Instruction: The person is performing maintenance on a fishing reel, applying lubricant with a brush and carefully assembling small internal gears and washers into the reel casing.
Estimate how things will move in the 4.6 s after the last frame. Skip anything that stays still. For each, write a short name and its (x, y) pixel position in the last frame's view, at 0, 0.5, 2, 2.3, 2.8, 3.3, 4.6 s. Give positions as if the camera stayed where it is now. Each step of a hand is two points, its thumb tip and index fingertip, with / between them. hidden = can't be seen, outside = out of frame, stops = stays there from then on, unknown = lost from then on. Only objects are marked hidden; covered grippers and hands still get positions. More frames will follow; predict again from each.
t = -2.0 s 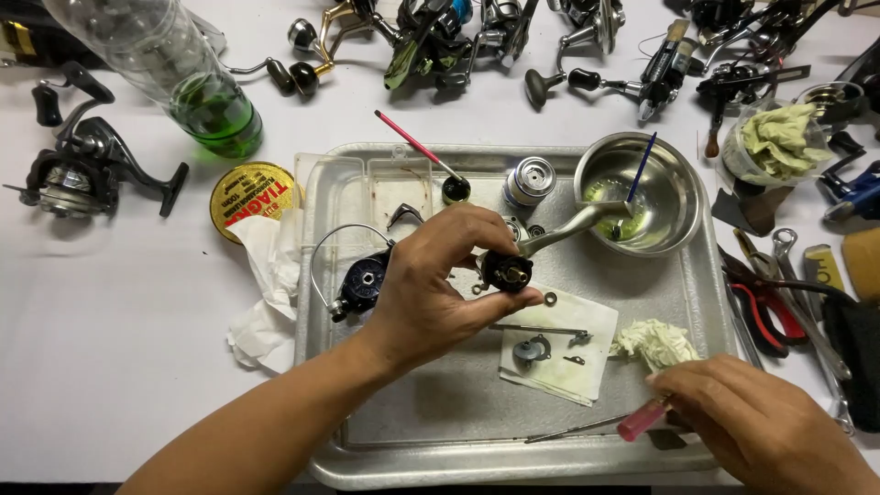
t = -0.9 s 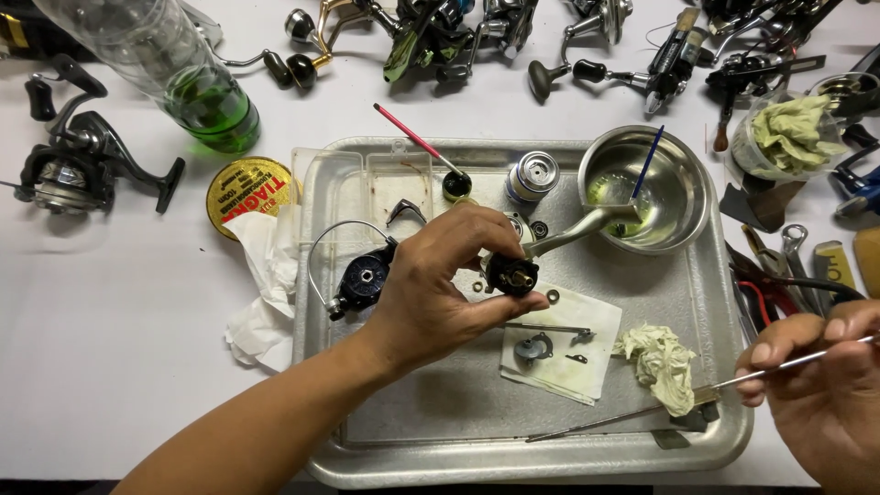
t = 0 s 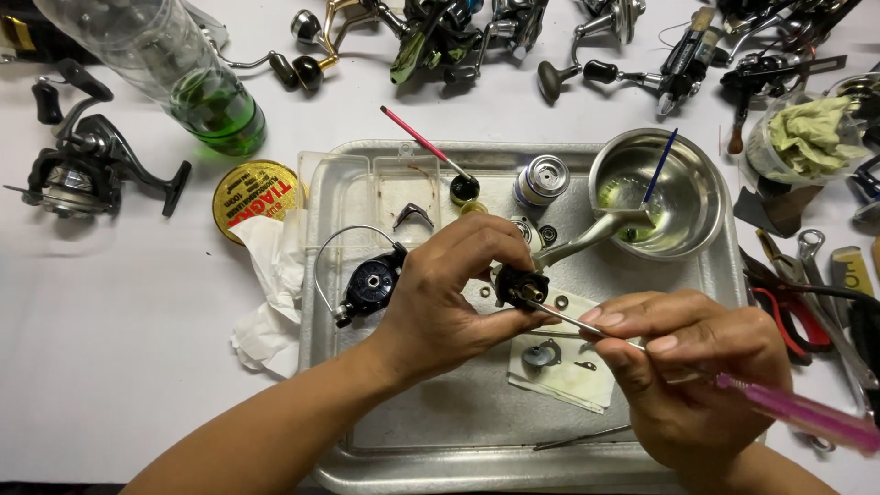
pink-handled screwdriver: (701, 375) (675, 388) (665, 383) stops
right hand: (606, 354)/(659, 352) (593, 361)/(630, 365) (584, 357)/(614, 364) stops

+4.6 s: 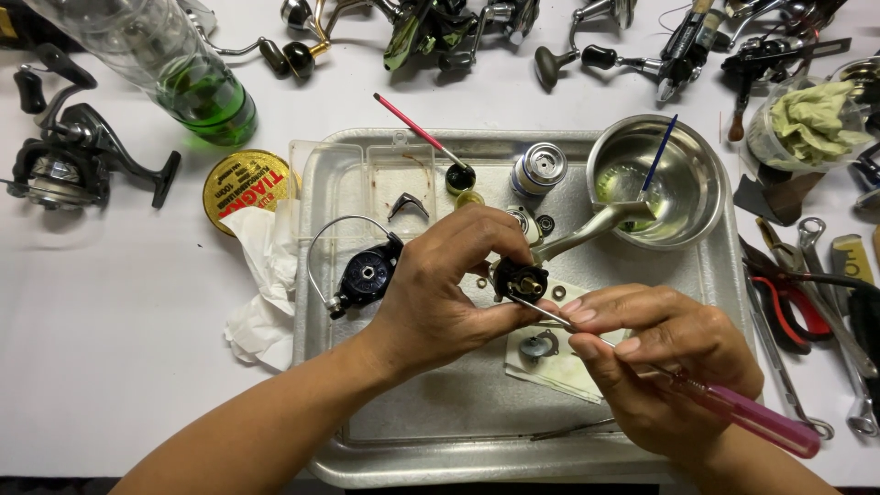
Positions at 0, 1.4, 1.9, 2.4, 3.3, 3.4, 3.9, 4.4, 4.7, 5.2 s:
fishing reel body with silver foot: (520, 278) (520, 279) (522, 281) (525, 283) (528, 290) (527, 290) (531, 292) (530, 293) (532, 290) (505, 248)
pink-handled screwdriver: (661, 370) (660, 369) (682, 372) (677, 388) (648, 414) (649, 415) (678, 409) (676, 406) (752, 380) (797, 361)
left hand: (556, 304)/(526, 267) (553, 303)/(527, 269) (558, 312)/(527, 268) (556, 315)/(527, 269) (561, 315)/(534, 277) (562, 314)/(531, 278) (564, 317)/(537, 278) (565, 319)/(538, 277) (563, 320)/(543, 275) (536, 274)/(516, 224)
right hand: (578, 349)/(604, 356) (578, 342)/(609, 355) (602, 339)/(626, 353) (594, 357)/(641, 359) (577, 368)/(629, 390) (579, 368)/(630, 391) (599, 366)/(651, 380) (599, 362)/(648, 375) (678, 337)/(752, 350) (784, 364)/(781, 324)

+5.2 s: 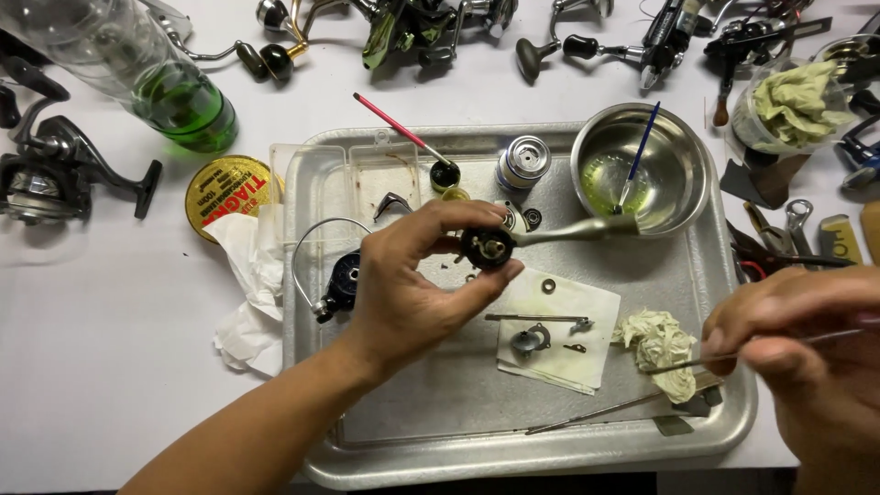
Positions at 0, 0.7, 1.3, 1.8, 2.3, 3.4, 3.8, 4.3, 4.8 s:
fishing reel body with silver foot: (488, 245) (460, 224) (498, 261) (505, 275) (469, 233) (519, 367) stops
pink-handled screwdriver: (784, 345) (619, 371) (612, 380) stops
red-handled brush: (400, 129) (400, 129) (400, 129) (400, 129) (400, 129) (371, 93) (429, 111) (443, 141) (444, 142)
left hand: (520, 269)/(498, 220) (493, 243)/(456, 204) (522, 280)/(502, 241) (527, 295)/(514, 260) (492, 251)/(477, 213) (518, 393)/(548, 359) (517, 391)/(548, 356) stops
right hand: (768, 350)/(766, 309) (653, 372)/(618, 357) (617, 413)/(608, 387) unknown

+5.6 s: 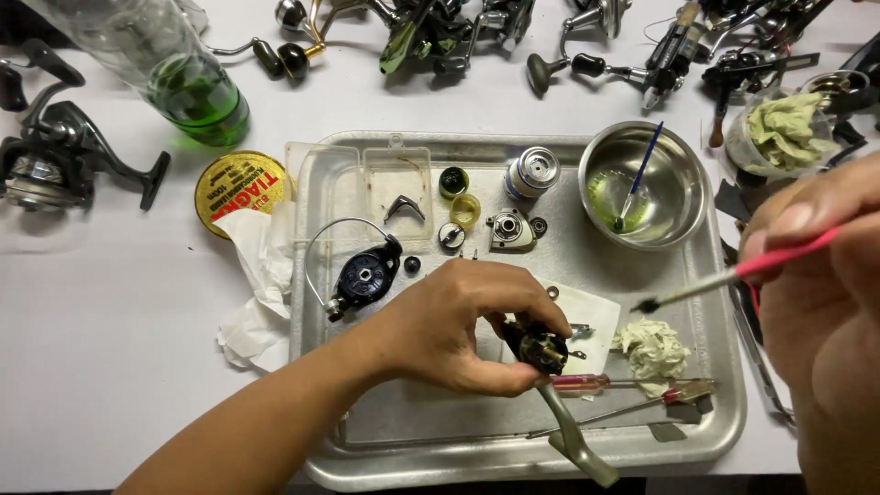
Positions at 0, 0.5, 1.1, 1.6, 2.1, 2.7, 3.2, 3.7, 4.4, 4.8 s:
red-handled brush: (763, 264) (677, 295) (648, 317) (656, 347) (628, 189) (485, 163) (488, 152) (498, 128) (747, 341) (675, 404)
right hand: (845, 220)/(806, 227) (664, 298)/(700, 263) (632, 340)/(663, 302) (630, 361)/(661, 331) (607, 191)/(652, 170) (471, 169)/(482, 156) (477, 160)/(490, 141) (498, 122)/(517, 105) (743, 336)/(792, 305) (640, 409)/(699, 399)

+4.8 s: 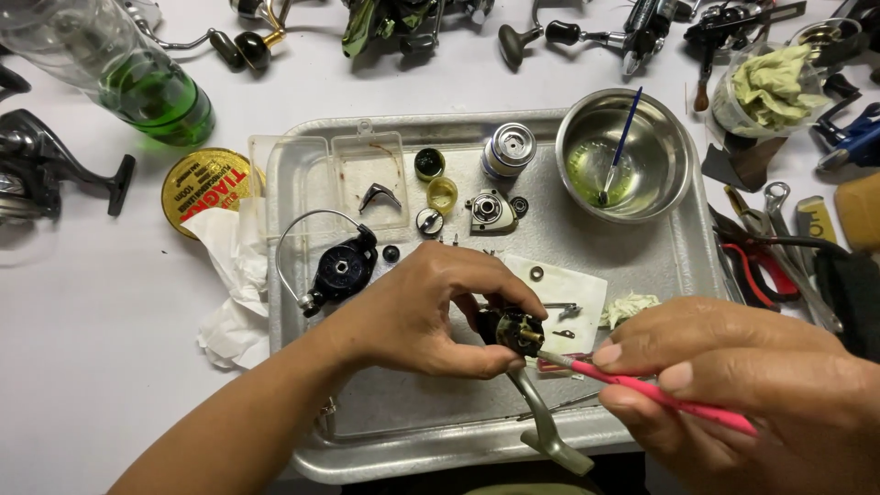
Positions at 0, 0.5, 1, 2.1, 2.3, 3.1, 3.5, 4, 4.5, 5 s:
fishing reel body with silver foot: (512, 329) (512, 330) (512, 332) (513, 345) (512, 345) (513, 346) (514, 339) (512, 338) (509, 364) (510, 358)
red-handled brush: (639, 389) (623, 392) (622, 392) (615, 391) (613, 409) (632, 393) (629, 410) (714, 323) (776, 260) (778, 217)
left hand: (516, 360)/(543, 315) (517, 359)/(542, 315) (519, 362)/(543, 320) (515, 373)/(541, 336) (516, 374)/(540, 335) (516, 373)/(540, 338) (516, 367)/(541, 327) (513, 365)/(537, 323) (513, 398)/(528, 364) (514, 390)/(529, 355)
right hand: (615, 393)/(674, 379) (591, 392)/(616, 403) (598, 399)/(635, 392) (588, 403)/(626, 395) (586, 425)/(602, 410) (604, 405)/(635, 409) (612, 426)/(649, 404) unknown

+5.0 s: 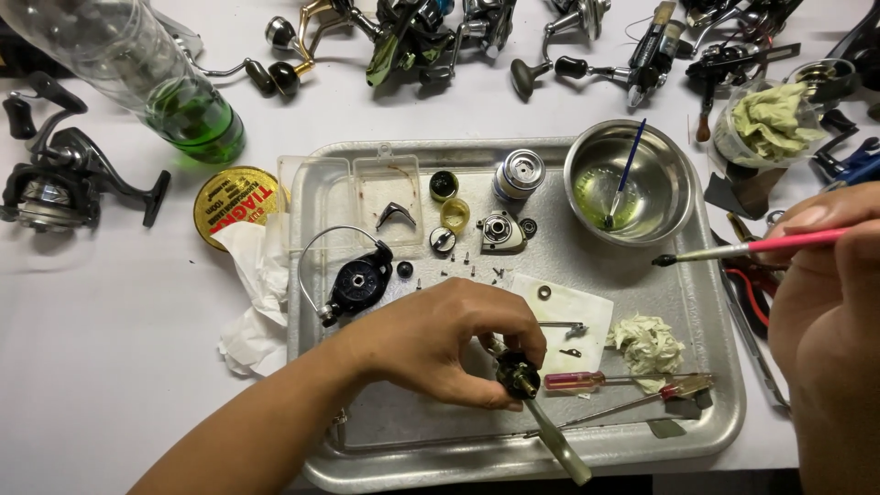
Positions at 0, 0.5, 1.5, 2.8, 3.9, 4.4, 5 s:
fishing reel body with silver foot: (517, 373) (513, 374) (502, 370) (506, 360) (493, 348) (494, 345) (500, 341)
red-handled brush: (773, 245) (467, 87) (401, 146) stops
small black ring bearing: (528, 227) (528, 227) (528, 227) (528, 227) (523, 232) (552, 248) (570, 344)
left hand: (520, 404)/(534, 370) (511, 400)/(530, 373) (504, 395)/(526, 364) (521, 394)/(537, 355) (510, 378)/(522, 332) (515, 381)/(518, 322) (551, 373)/(534, 301)
right hand: (862, 225)/(818, 234) (451, 100)/(447, 52) (381, 154)/(391, 130) (541, 242)/(541, 231) (532, 223)/(551, 228) (555, 251)/(568, 229) (593, 346)/(555, 342)

